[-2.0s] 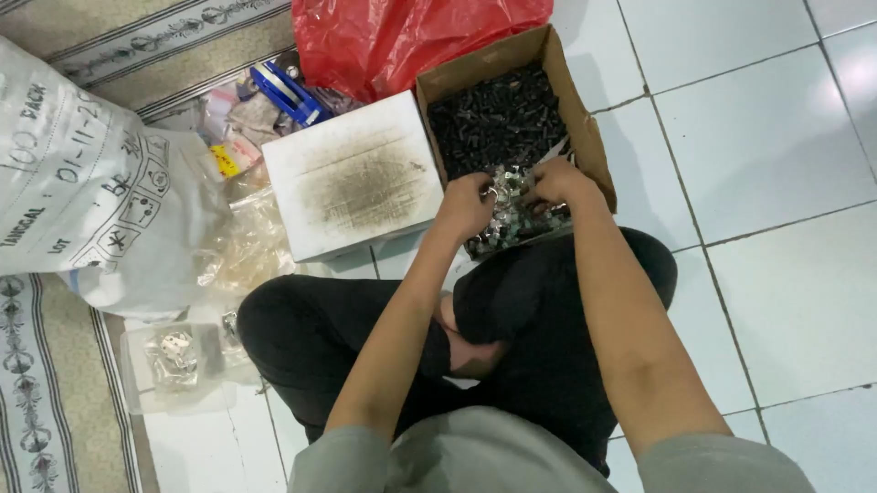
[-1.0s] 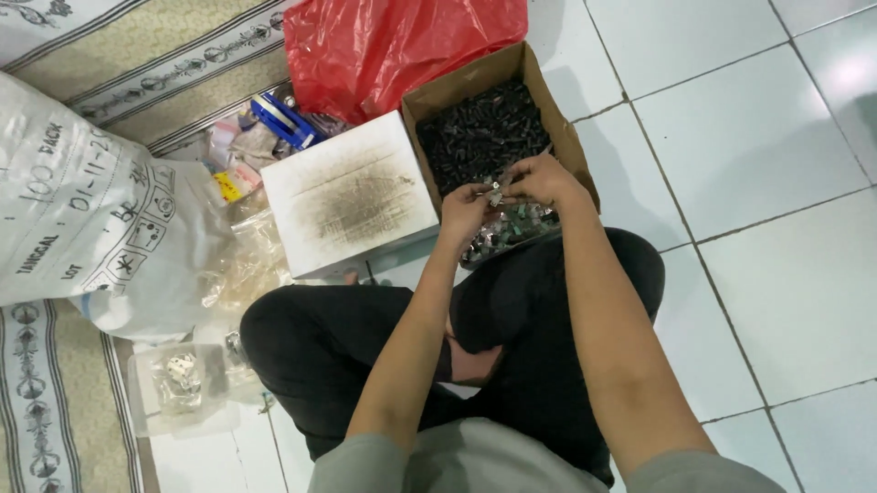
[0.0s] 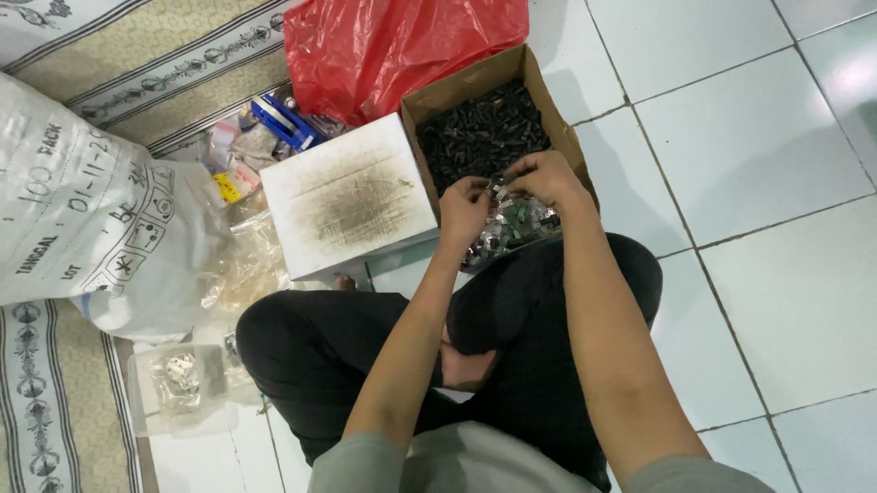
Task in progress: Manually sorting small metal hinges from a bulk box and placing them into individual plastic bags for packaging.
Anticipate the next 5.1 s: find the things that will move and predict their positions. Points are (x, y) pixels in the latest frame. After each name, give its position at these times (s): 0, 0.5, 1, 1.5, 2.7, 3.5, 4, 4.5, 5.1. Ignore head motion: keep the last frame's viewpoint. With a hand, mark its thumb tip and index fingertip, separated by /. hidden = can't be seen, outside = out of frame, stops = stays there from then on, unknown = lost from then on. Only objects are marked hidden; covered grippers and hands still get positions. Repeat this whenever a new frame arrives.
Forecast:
bunch of small metal hinges: (495, 188) (477, 188) (485, 184) (452, 187) (358, 197) stops
left hand: (490, 192)/(491, 182) (475, 186)/(475, 181) (490, 185)/(488, 178) (453, 188)/(453, 187) (489, 219)/(490, 225) (479, 209)/(482, 219) (486, 217)/(490, 208) (487, 204)/(490, 197) (492, 192)/(490, 185)
right hand: (508, 189)/(508, 174) (514, 177)/(509, 166) (491, 179)/(496, 153) (457, 195)/(452, 169) (509, 209)/(512, 196) (516, 212)/(513, 213) (490, 211)/(494, 202) (502, 205)/(497, 193) (499, 194)/(500, 180)

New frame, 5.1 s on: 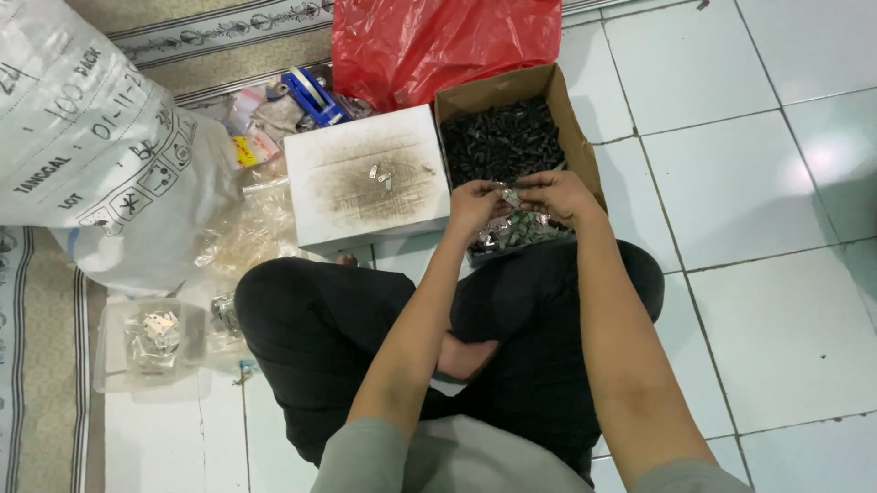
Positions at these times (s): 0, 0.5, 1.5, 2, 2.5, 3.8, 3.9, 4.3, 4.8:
bunch of small metal hinges: (508, 196) (457, 182) (395, 186) (393, 187) (393, 187) (393, 187) (393, 187) (393, 187) hidden
bunch of small metal hinges: hidden hidden hidden hidden (516, 205) (521, 198) (523, 197) (534, 193) (439, 189)
left hand: (510, 193)/(508, 187) (454, 180)/(452, 171) (396, 199)/(397, 189) (497, 221)/(497, 220) (497, 219)/(503, 223) (516, 205)/(517, 189) (519, 201)/(512, 187) (532, 182)/(525, 179) (427, 173)/(426, 171)
right hand: (517, 194)/(518, 183) (454, 181)/(460, 167) (534, 226)/(543, 210) (535, 222)/(542, 206) (532, 233)/(528, 204) (527, 204)/(528, 196) (530, 197)/(529, 191) (536, 186)/(533, 180) (445, 180)/(435, 169)

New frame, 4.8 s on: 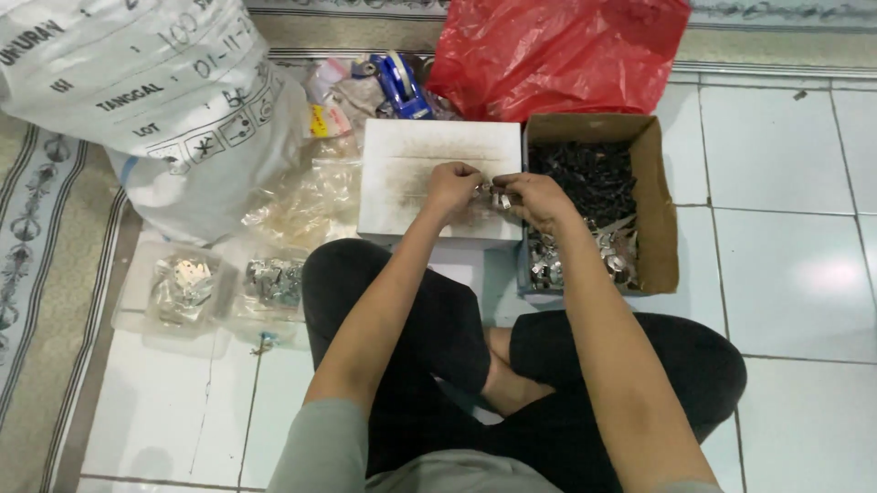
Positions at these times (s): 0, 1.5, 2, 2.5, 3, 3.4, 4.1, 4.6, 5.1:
bunch of small metal hinges: (493, 197) (459, 184) hidden hidden hidden hidden hidden hidden hidden
bunch of small metal hinges: hidden (567, 234) (576, 239) (576, 237) (580, 233) (580, 232) (574, 223) (567, 219) (455, 174)
left hand: (481, 177)/(479, 175) (563, 221)/(568, 215) (570, 241)/(573, 233) (574, 241)/(574, 237) (577, 239)/(581, 235) (575, 235)/(578, 232) (580, 224)/(575, 224) (570, 215)/(571, 207) (449, 177)/(456, 171)
right hand: (503, 190)/(493, 175) (583, 247)/(586, 240) (587, 241)/(587, 231) (589, 242)/(587, 229) (594, 244)/(584, 228) (594, 238)/(587, 224) (582, 225)/(583, 215) (606, 210)/(602, 198) (580, 238)/(582, 225)

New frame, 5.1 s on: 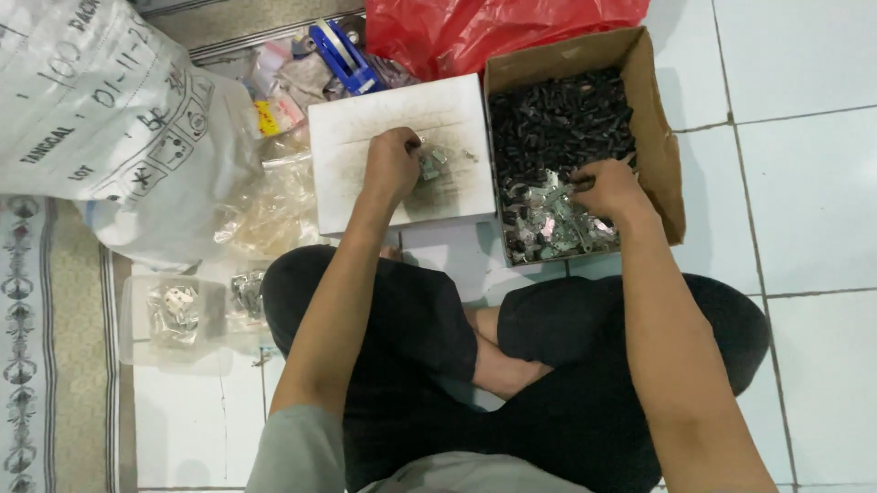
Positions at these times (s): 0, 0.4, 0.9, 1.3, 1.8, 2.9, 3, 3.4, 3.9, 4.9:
bunch of small metal hinges: hidden hidden (554, 188) (565, 189) (561, 189) (566, 191) (566, 190) (538, 178) (423, 149) hidden
left hand: (412, 153)/(419, 144) (474, 165)/(475, 153) (541, 189)/(543, 181) (568, 179)/(565, 177) (557, 180)/(558, 180) (558, 191)/(551, 186) (555, 190)/(556, 187) (538, 176)/(541, 171) (405, 151)/(413, 141) (539, 205)/(539, 206)
right hand: (572, 195)/(575, 178) (543, 234)/(542, 187) (567, 200)/(571, 193) (569, 193)/(570, 183) (578, 196)/(570, 177) (590, 197)/(582, 175) (588, 189)/(584, 165) (556, 178)/(555, 160) (438, 148)/(428, 130) (577, 201)/(570, 203)

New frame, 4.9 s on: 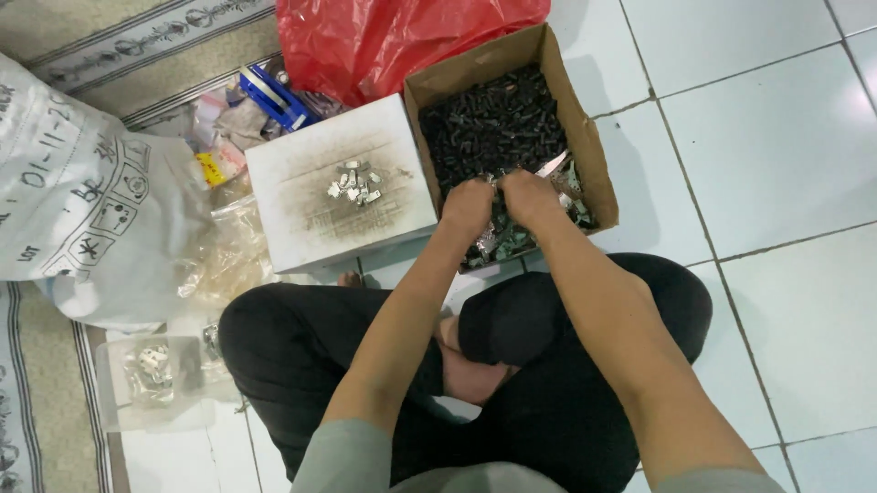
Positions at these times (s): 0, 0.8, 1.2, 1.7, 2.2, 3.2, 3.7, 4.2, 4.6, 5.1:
left hand: (480, 202)/(481, 203) (513, 204)/(509, 191) (494, 190)/(492, 180) (484, 206)/(485, 211) (491, 199)/(500, 192) (490, 166)/(491, 162) (477, 172)/(484, 164) (490, 174)/(484, 178) (495, 179)/(490, 180) (515, 179)/(514, 177)
right hand: (513, 192)/(509, 195) (520, 192)/(524, 189) (537, 182)/(536, 180) (515, 195)/(498, 188) (523, 187)/(529, 182) (519, 199)/(515, 185) (524, 197)/(520, 196) (532, 191)/(531, 179) (528, 188)/(528, 182) (521, 179)/(524, 178)

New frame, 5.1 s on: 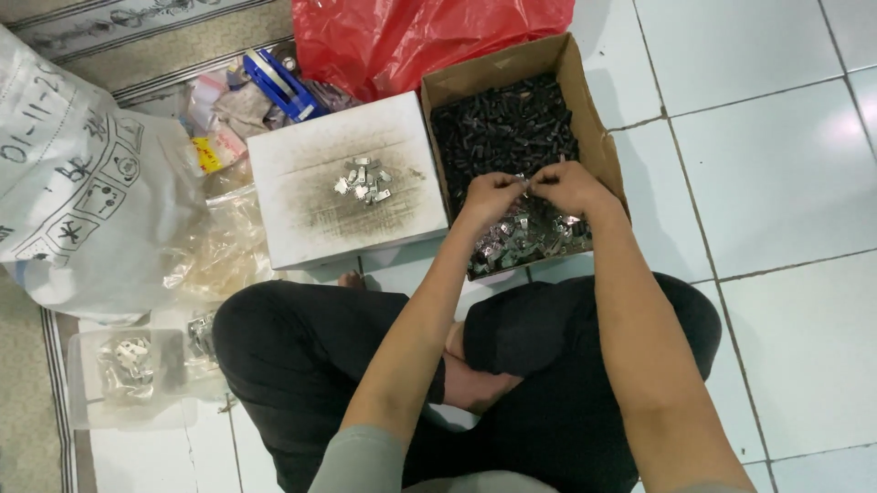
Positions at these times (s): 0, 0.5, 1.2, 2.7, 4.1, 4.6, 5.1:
left hand: (523, 186)/(520, 184) (505, 174)/(511, 174) (491, 178)/(499, 172) (510, 158)/(514, 169) (516, 193)/(516, 181) (512, 179)/(525, 174) (503, 165)/(523, 172)
right hand: (529, 187)/(530, 186) (544, 193)/(542, 186) (529, 183)/(526, 176) (535, 235)/(577, 192) (536, 186)/(545, 180) (537, 177)/(531, 175) (536, 179)/(527, 176)

